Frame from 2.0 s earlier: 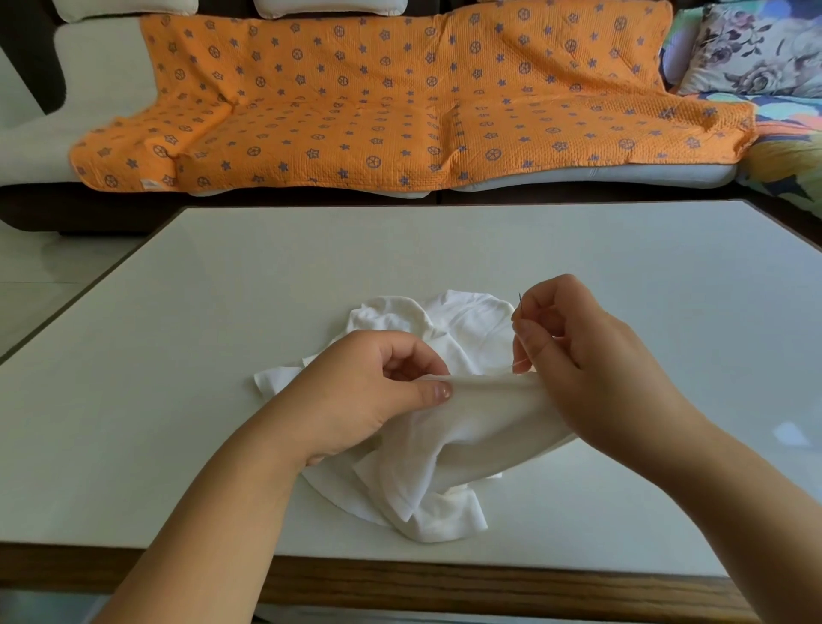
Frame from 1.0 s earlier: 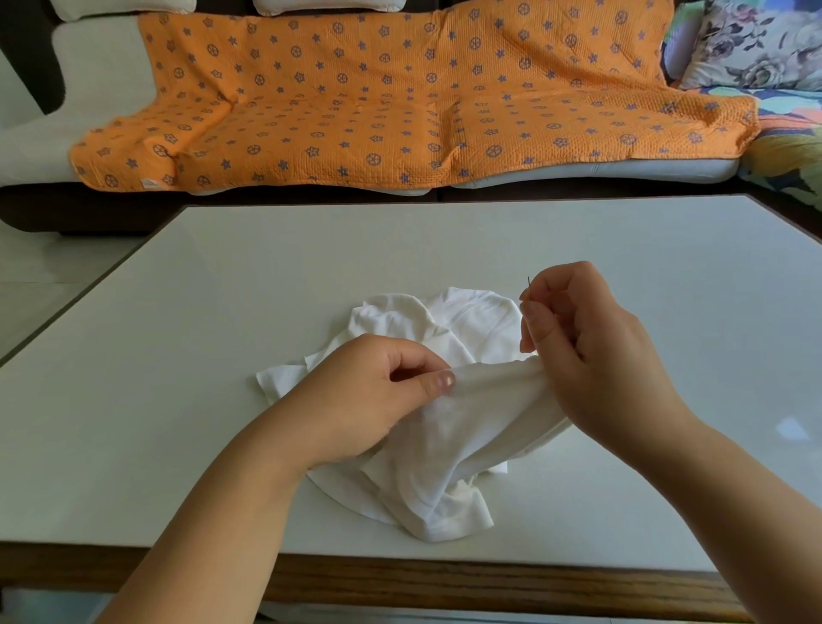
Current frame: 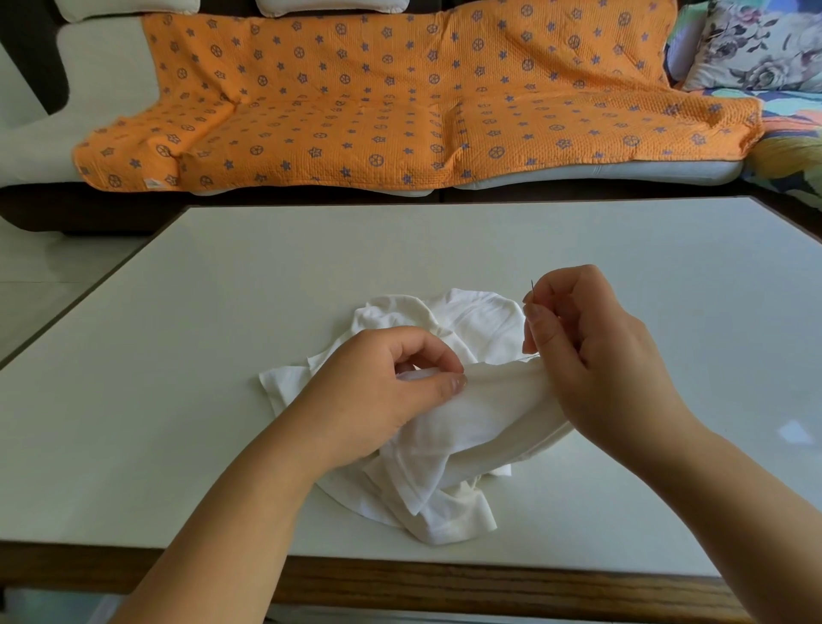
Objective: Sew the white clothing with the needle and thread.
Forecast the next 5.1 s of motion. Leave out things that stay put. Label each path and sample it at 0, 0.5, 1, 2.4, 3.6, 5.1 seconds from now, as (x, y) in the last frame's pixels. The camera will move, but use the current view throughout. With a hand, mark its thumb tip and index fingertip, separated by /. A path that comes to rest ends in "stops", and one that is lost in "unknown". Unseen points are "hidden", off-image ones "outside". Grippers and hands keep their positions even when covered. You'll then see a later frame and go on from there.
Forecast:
sewing needle with white thread: (533, 289) (512, 313) (504, 317) (505, 334) (476, 368) (542, 284)
left hand: (464, 379)/(467, 376) (450, 364)/(447, 366) (449, 379)/(466, 366) (457, 354)/(465, 355) (469, 361)/(475, 362) (458, 375)/(477, 377)
right hand: (534, 313)/(535, 307) (508, 341)/(512, 339) (502, 344)/(507, 344) (509, 342)/(508, 359) (478, 369)/(480, 383) (547, 285)/(540, 291)

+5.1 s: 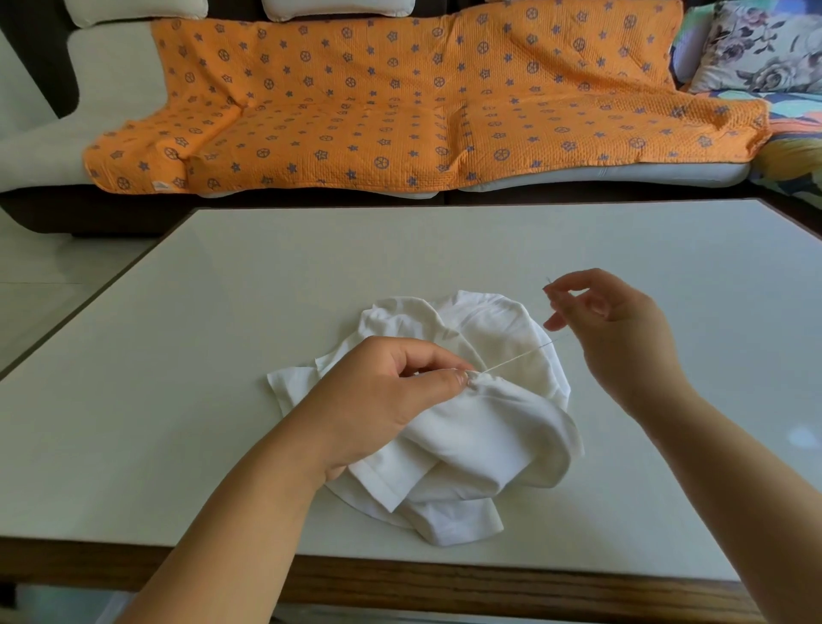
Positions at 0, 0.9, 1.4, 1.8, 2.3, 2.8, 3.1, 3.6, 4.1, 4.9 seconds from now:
sewing needle with white thread: (550, 286) (470, 363) (469, 372) (467, 370) (471, 369) (461, 380) (521, 313) (626, 271) (590, 283) (451, 378)
left hand: (466, 376)/(485, 379) (453, 370)/(464, 370) (448, 363)/(457, 365) (453, 366)/(461, 366) (459, 377)/(465, 378) (465, 384)/(467, 385) (468, 374)/(468, 379) (456, 374)/(463, 373) (441, 368)/(451, 372) (432, 376)/(449, 367)
right hand: (555, 288)/(547, 293) (492, 370)/(463, 376) (483, 378)/(462, 383) (480, 378)/(465, 385) (474, 381)/(476, 363) (462, 393)/(459, 387) (527, 312)/(520, 327) (628, 272)/(614, 273) (589, 283)/(584, 289) (466, 390)/(446, 390)

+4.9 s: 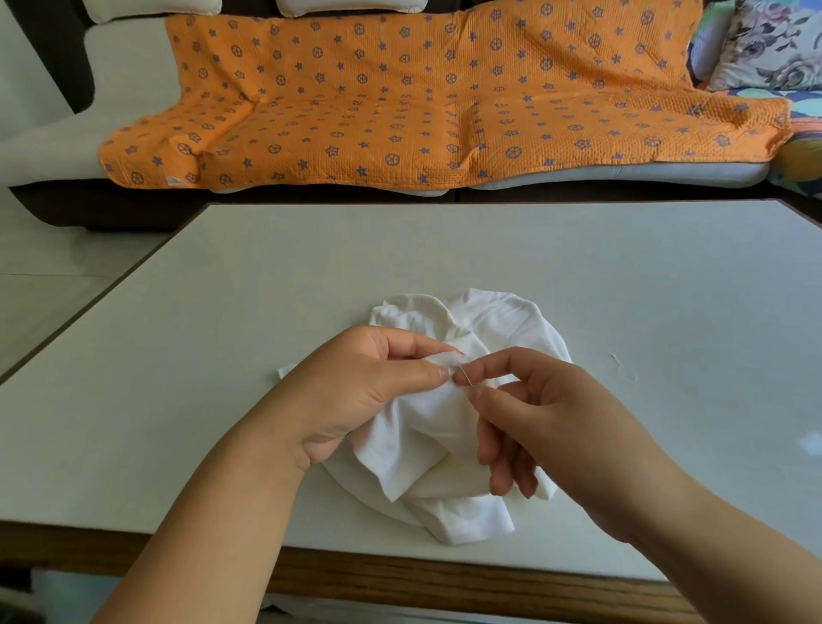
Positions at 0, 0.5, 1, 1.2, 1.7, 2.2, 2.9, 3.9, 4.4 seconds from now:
sewing needle with white thread: (465, 376) (467, 375) (469, 376) (472, 371) (480, 366) (484, 356) (605, 266) (591, 282) (479, 351)
left hand: (445, 373)/(462, 365) (449, 367)/(456, 362) (465, 382)/(469, 380) (466, 378)/(471, 368) (474, 377)/(479, 350) (481, 380)/(478, 353) (472, 380)/(483, 378) (464, 389)/(471, 385) (475, 389)/(484, 385)
right hand: (480, 389)/(460, 388) (485, 395)/(463, 390) (476, 382)/(473, 390) (483, 373)/(481, 383) (504, 338)/(483, 372) (492, 355)/(486, 370) (601, 276)/(603, 265) (607, 295)/(593, 291) (487, 359)/(477, 362)

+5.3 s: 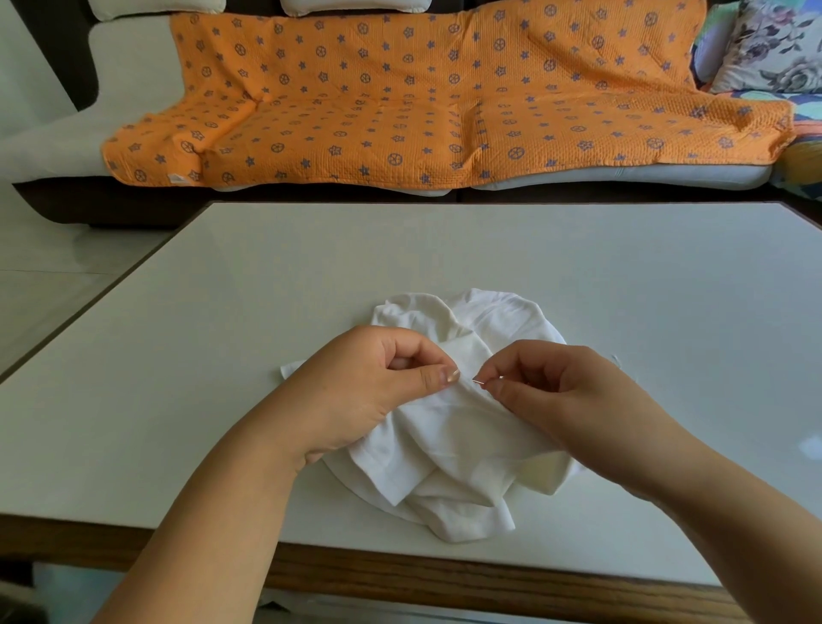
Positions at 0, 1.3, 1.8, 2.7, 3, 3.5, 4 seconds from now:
sewing needle with white thread: (474, 381) (479, 363) (470, 359) (475, 377) (512, 337) (586, 289) (601, 276)
left hand: (456, 374)/(461, 378) (469, 374)/(474, 380) (480, 383)/(480, 384) (480, 386)/(480, 386) (472, 389)/(474, 385) (468, 381)/(472, 383) (453, 374)/(461, 379)
right hand: (488, 381)/(476, 389) (493, 381)/(474, 384) (487, 367)/(475, 362) (479, 378)/(475, 384) (515, 340)/(509, 347) (586, 292)/(588, 286) (602, 286)/(593, 286)

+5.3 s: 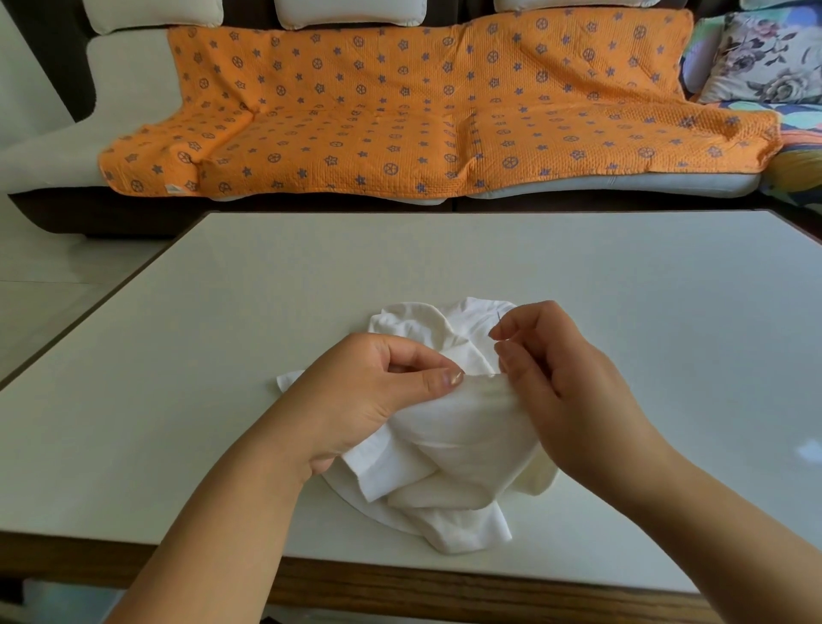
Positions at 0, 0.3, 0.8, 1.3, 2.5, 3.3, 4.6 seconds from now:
sewing needle with white thread: (498, 320) (517, 308) (520, 330) (487, 370) (493, 355) (590, 284) (475, 381)
left hand: (464, 378)/(468, 378) (458, 377)/(464, 376) (458, 361)/(467, 366) (458, 362)/(470, 362) (488, 386)/(511, 378) (479, 388)/(501, 387) (463, 383)/(471, 379)
right hand: (505, 344)/(504, 346) (522, 334)/(517, 323) (517, 346)/(517, 367) (492, 373)/(494, 395) (497, 356)/(501, 348) (576, 289)/(569, 295) (499, 385)/(474, 395)

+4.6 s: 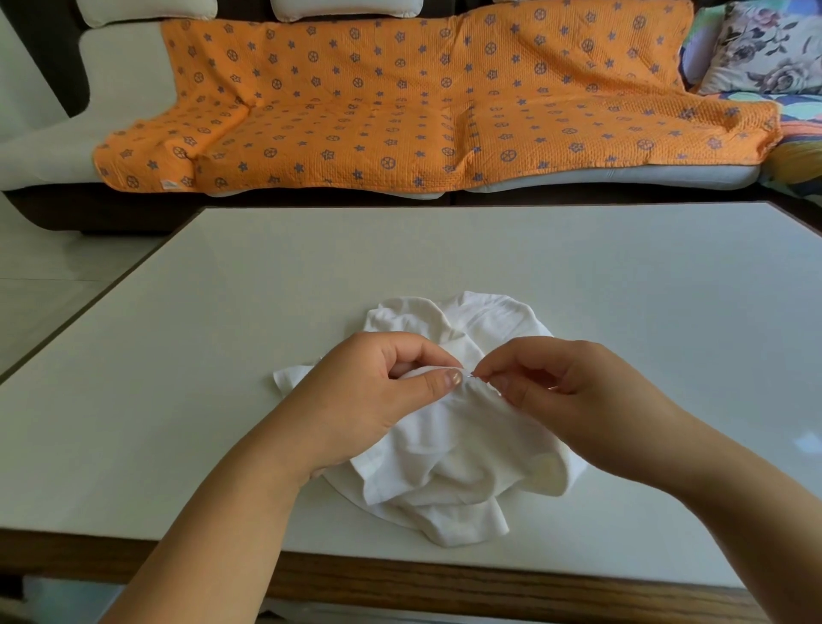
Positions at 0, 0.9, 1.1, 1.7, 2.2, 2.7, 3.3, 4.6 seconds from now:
sewing needle with white thread: (471, 374) (469, 375) (470, 374) (473, 377) (529, 306) (599, 268) (610, 266) (447, 390)
left hand: (458, 376)/(467, 372) (457, 375)/(468, 373) (462, 379)/(467, 374) (482, 388)/(472, 385) (461, 380)/(467, 376) (462, 395)/(469, 389) (452, 392)/(457, 391) (432, 370)/(437, 368)
right hand: (495, 379)/(470, 389) (491, 382)/(471, 391) (485, 383)/(466, 389) (494, 384)/(466, 359) (541, 302)/(532, 317) (596, 270)/(598, 269) (617, 275)/(610, 266) (451, 401)/(443, 419)

